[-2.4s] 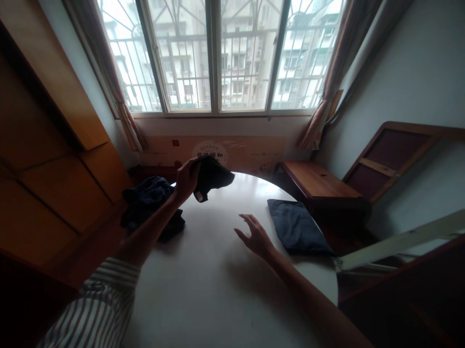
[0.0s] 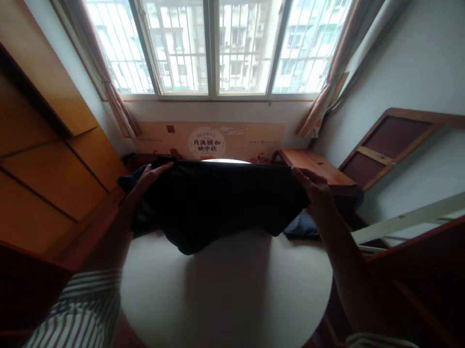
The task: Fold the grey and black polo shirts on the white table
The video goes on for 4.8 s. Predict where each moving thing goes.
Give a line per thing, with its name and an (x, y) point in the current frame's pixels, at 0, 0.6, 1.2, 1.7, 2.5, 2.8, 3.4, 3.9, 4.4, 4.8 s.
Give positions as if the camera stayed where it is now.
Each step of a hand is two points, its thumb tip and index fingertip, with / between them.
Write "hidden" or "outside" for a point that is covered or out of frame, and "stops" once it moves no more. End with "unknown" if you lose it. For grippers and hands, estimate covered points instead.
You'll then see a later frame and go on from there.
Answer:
black polo shirt with white sleeve stripes: (224, 201) (236, 218) (254, 221) (257, 223) (232, 209) (231, 220) (247, 221) (245, 221) (236, 245) (232, 257)
left hand: (171, 166)/(168, 168) (232, 239)/(248, 234) (218, 217)/(227, 203) (232, 232)/(241, 221) (199, 145)/(199, 150) (209, 204)/(204, 203) (188, 178)/(187, 179) (224, 259)/(231, 252) (194, 280)/(200, 277) (226, 209)/(224, 200)
right hand: (290, 170)/(286, 171) (237, 241)/(238, 206) unknown

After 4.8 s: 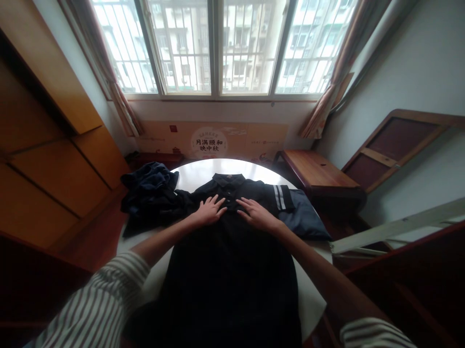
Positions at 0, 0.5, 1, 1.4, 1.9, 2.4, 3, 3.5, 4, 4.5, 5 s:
black polo shirt with white sleeve stripes: (232, 256) (231, 235) (230, 228) (232, 232) (234, 243) (237, 227) (233, 232) stops
left hand: (227, 209)/(225, 200) (227, 185)/(224, 179) (219, 191)/(222, 190) (183, 280)/(197, 275) (213, 222)/(213, 226) (225, 179)/(222, 175) (221, 177)/(220, 175) (247, 206)/(249, 200) stops
right hand: (237, 214)/(236, 203) (233, 189)/(232, 183) (243, 253)/(249, 252) (284, 298)/(266, 293) (261, 240)/(255, 244) (195, 246)/(190, 228) (267, 182)/(274, 183) unknown

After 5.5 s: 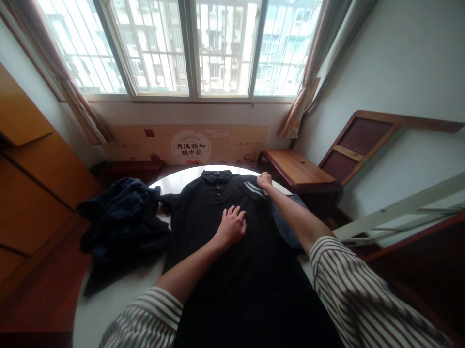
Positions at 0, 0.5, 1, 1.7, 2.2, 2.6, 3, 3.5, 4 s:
black polo shirt with white sleeve stripes: (229, 253) (230, 258) (231, 253) (229, 251) (231, 251) (232, 252) (234, 274) (230, 274) (232, 282)
right hand: (253, 176)/(257, 176) (252, 185)/(254, 185) (241, 183)/(244, 178) (191, 307)/(183, 285) outside/(155, 336) outside/(167, 326) outside outside outside

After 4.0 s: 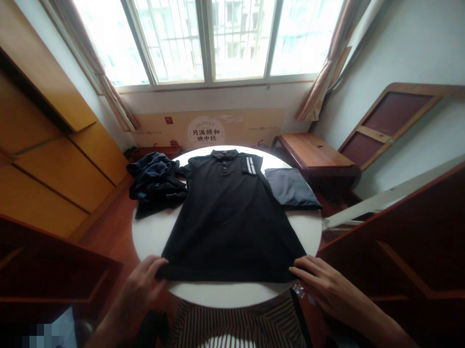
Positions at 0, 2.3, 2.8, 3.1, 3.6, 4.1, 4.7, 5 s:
black polo shirt with white sleeve stripes: (228, 217) (229, 207) stops
right hand: (304, 277)/(287, 271) (196, 219)/(193, 214) (195, 218)/(193, 214) (195, 218)/(192, 214) (195, 219)/(192, 214) (195, 220)/(193, 215) (192, 229)/(186, 214) (210, 258)/(200, 240)

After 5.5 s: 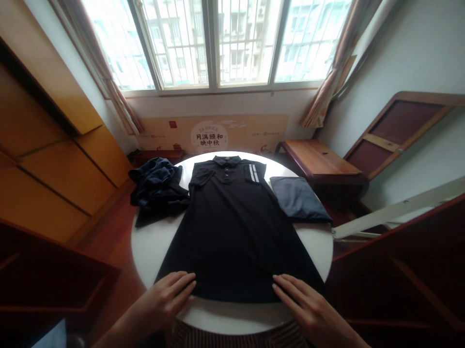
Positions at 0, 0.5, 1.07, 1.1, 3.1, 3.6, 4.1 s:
black polo shirt with white sleeve stripes: (232, 230) (232, 226) (234, 230) (234, 230) (232, 226) (231, 220) (244, 222)
left hand: (187, 294)/(197, 287) (182, 287)/(191, 286) (155, 282)/(180, 277) (152, 283)/(178, 278) (197, 166)/(195, 168) (200, 168)/(196, 167) (215, 152)/(212, 151)
right hand: (300, 301)/(272, 288) (297, 291)/(274, 279) (345, 303)/(307, 279) (348, 305)/(309, 281) (159, 277)/(161, 267) (162, 279)/(162, 269) (207, 235)/(231, 253)

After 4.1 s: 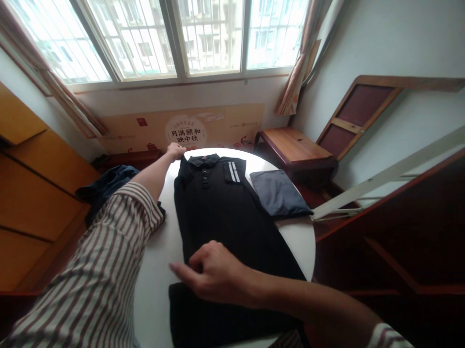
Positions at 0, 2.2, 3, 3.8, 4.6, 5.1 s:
left hand: (189, 153)/(185, 152) (203, 163)/(193, 158) (198, 299)/(217, 292) (208, 297)/(208, 301) (218, 160)/(208, 161) (221, 155)/(218, 157)
right hand: (173, 271)/(207, 286) (262, 244)/(266, 243) (264, 239)/(257, 220) (262, 249)/(265, 255) (227, 212)/(230, 214) (230, 211)/(231, 209)

